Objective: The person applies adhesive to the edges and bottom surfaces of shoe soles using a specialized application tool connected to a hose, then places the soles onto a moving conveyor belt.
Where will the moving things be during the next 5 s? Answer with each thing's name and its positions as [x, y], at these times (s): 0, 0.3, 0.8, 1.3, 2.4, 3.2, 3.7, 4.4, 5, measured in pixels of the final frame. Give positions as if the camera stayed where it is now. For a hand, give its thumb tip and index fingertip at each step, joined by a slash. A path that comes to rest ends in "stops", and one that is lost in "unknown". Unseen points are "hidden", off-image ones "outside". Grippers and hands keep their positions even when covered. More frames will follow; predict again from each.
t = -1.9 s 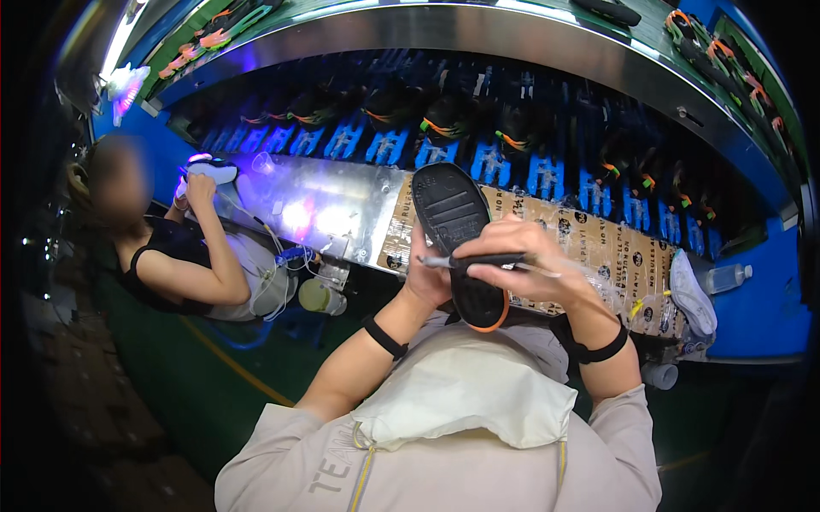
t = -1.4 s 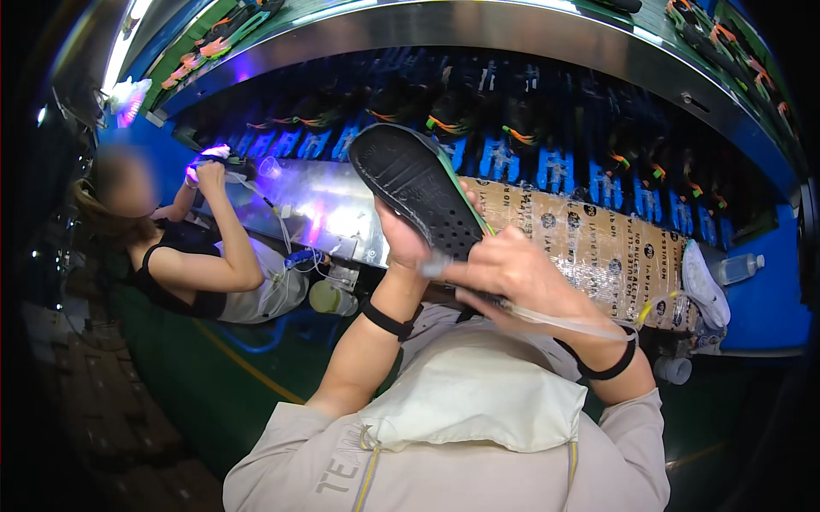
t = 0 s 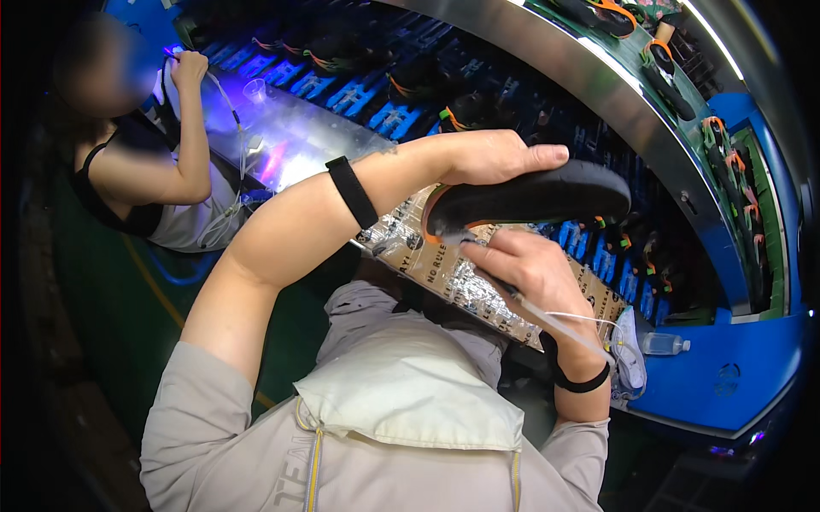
glue brush with hose: [497, 276] [492, 269] [532, 250] [495, 226] [467, 214] [476, 220] [462, 271] [473, 286] [479, 303]
black sole with orange heel: [528, 201] [518, 208] [404, 188] [427, 231] [439, 214] [431, 195] [423, 157] [450, 133] [509, 190]
left hand: [568, 155]/[528, 196] [567, 168]/[523, 197] [344, 145]/[403, 160] [396, 225]/[441, 239] [401, 208]/[451, 207] [387, 192]/[448, 193] [373, 170]/[451, 174] [388, 118]/[478, 149] [469, 146]/[496, 172]
right hand: [487, 278]/[470, 255] [475, 268]/[463, 244] [522, 251]/[521, 237] [482, 220]/[481, 218] [458, 213]/[466, 189] [453, 235]/[456, 212] [450, 270]/[450, 249] [462, 301]/[456, 273] [481, 313]/[468, 288]

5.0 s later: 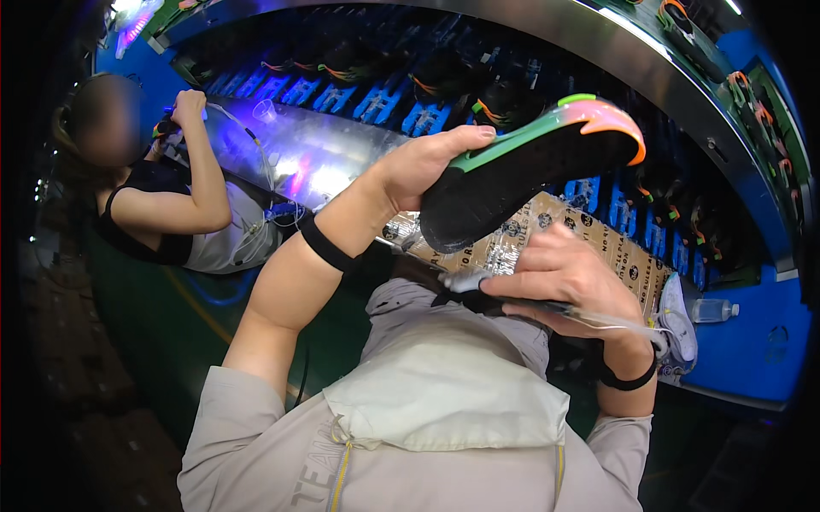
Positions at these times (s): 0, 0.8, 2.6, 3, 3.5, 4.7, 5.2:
glue brush with hose: [506, 294] [556, 190] [548, 246] [556, 243] [547, 241] [549, 245] [553, 239]
black sole with orange heel: [528, 166] [500, 196] [462, 184] [441, 197] outside stops
black sole with orange heel: hidden hidden hidden outside outside outside [308, 8]
left hand: [474, 126]/[510, 149] [459, 167]/[512, 181] [438, 197]/[453, 170] [390, 179]/[447, 188] outside outside [308, 7]/[309, 3]
right hand: [510, 305]/[491, 280] [548, 199]/[548, 171] [539, 248]/[537, 237] [552, 242]/[557, 230] [543, 241]/[549, 229] stops

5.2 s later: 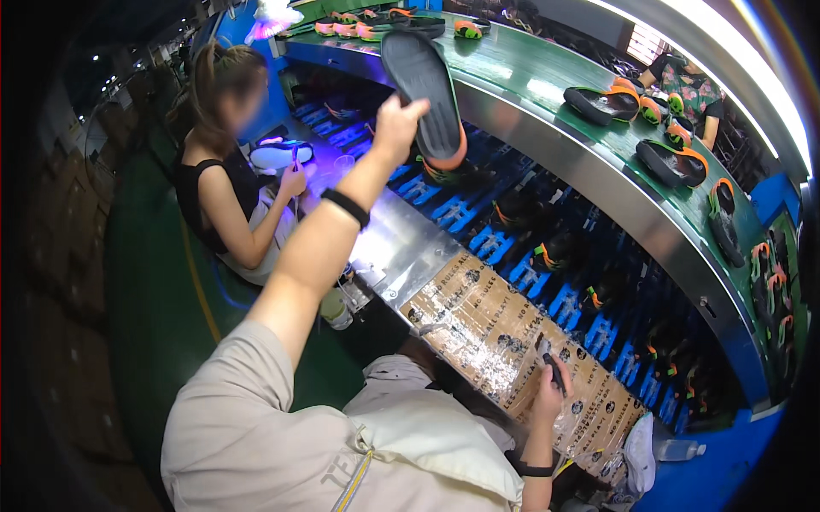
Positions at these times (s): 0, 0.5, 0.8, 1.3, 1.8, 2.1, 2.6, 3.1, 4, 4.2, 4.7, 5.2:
glue brush with hose: [552, 367] [535, 344] [517, 322] [506, 318] [520, 310] [510, 315] [464, 357] [458, 369] [489, 360] [489, 347] [493, 351] [512, 335]
black sole with orange heel: [424, 100] [468, 317] [476, 335] [480, 340] [478, 329] [467, 328] [453, 294] [438, 252] [523, 283] [520, 293] [510, 263] [425, 309]
left hand: [428, 105]/[429, 99] [438, 279]/[489, 295] [450, 293]/[497, 307] [455, 299]/[498, 313] [451, 284]/[502, 297] [443, 283]/[493, 298] [427, 260]/[478, 269] [406, 219]/[476, 242] [543, 229]/[545, 273] [566, 258]/[540, 291] [518, 219]/[521, 251] [394, 282]/[436, 313]
right hand: [547, 369]/[551, 360] [532, 346]/[533, 334] [508, 321]/[510, 308] [493, 318]/[498, 303] [505, 319]/[511, 302] [495, 317]/[498, 296] [457, 352]/[458, 331] [447, 368]/[444, 348] [481, 361]/[470, 336] [480, 359]/[468, 336] [482, 354]/[475, 332] [506, 333]/[506, 325]

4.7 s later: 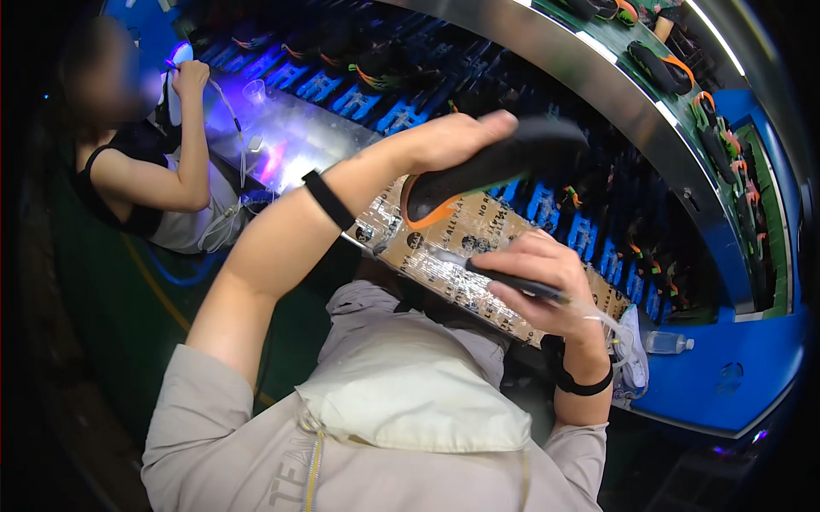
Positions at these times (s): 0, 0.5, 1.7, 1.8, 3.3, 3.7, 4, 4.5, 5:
glue brush with hose: [506, 278] [504, 248] [493, 197] [467, 219] [454, 297] [477, 269] [482, 265] [488, 270] [498, 255]
black sole with orange heel: [493, 166] [390, 232] [437, 223] [426, 214] [402, 150] [413, 117] [457, 125] [497, 188] [460, 183]
left hand: [501, 113]/[498, 151] [350, 210]/[406, 235] [408, 217]/[456, 215] [402, 213]/[453, 210] [366, 156]/[453, 169] [361, 130]/[465, 155] [409, 119]/[491, 153] [469, 148]/[492, 170] [433, 146]/[468, 168]
right hand: [491, 283]/[481, 259] [497, 246]/[495, 237] [481, 198]/[489, 180] [453, 215]/[457, 192] [445, 301]/[437, 277] [455, 305]/[448, 280] [467, 293]/[460, 268] [471, 292]/[461, 267] [487, 261]/[486, 235]

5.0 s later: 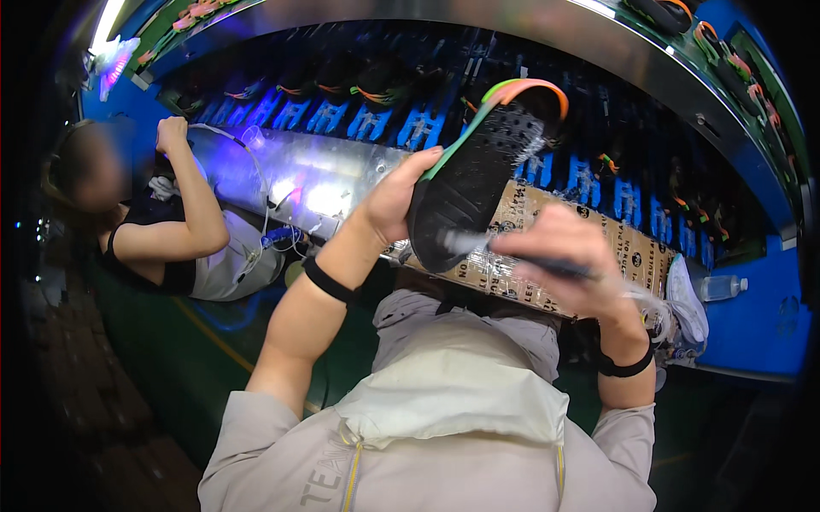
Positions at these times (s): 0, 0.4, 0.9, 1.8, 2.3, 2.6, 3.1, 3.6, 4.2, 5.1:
glue brush with hose: [525, 255] [496, 253] [501, 280] [558, 241] [557, 239] [551, 240] [551, 240] [547, 243] [556, 239] [500, 203]
black sole with orange heel: [480, 177] [471, 198] [455, 193] [398, 214] outside outside stops
black sole with orange heel: hidden hidden hidden outside outside outside outside outside outside [454, 246]
left hand: [436, 150]/[481, 163] [432, 180]/[485, 188] [421, 183]/[477, 190] [372, 225]/[416, 212] outside outside outside outside outside [407, 209]/[466, 202]
right hand: [516, 263]/[507, 237] [496, 258]/[483, 232] [498, 285]/[491, 259] [552, 241]/[557, 225] [552, 240]/[555, 224] [546, 240]/[551, 225] [546, 245]/[552, 228] [543, 247]/[550, 228] [552, 242]/[554, 228] [479, 203]/[473, 189]

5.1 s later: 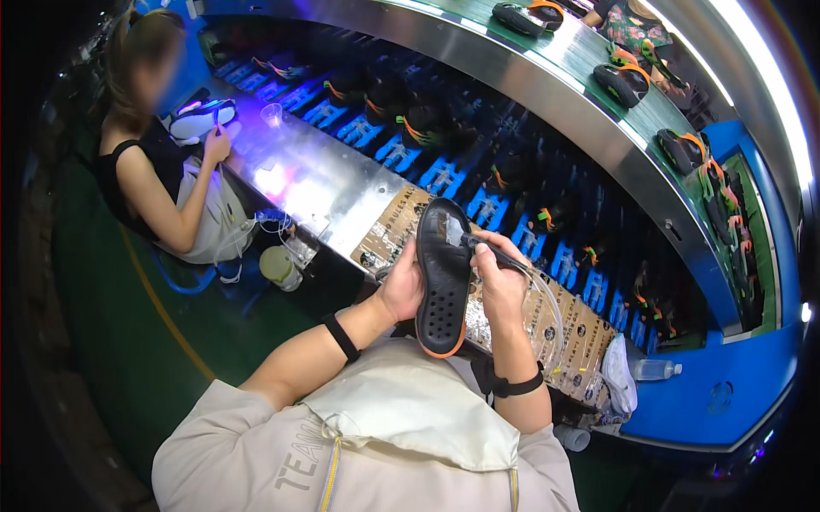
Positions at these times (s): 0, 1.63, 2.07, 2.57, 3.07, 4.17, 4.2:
glue brush with hose: [493, 252] [469, 259] [424, 307] [449, 302] [463, 272] [508, 256] [506, 258]
black sole with orange heel: [443, 276] [424, 250] [400, 202] [412, 169] [489, 191] [380, 217] [374, 228]
left hand: [408, 234]/[459, 244] [391, 201]/[443, 205] [363, 159]/[433, 173] [354, 118]/[457, 147] [497, 130]/[518, 174] [338, 164]/[385, 181] [338, 179]/[384, 201]
right hand: [477, 247]/[475, 234] [454, 265]/[458, 243] [419, 311]/[415, 286] [436, 307]/[427, 284] [450, 276]/[442, 250] [496, 258]/[494, 244] [496, 257]/[493, 245]

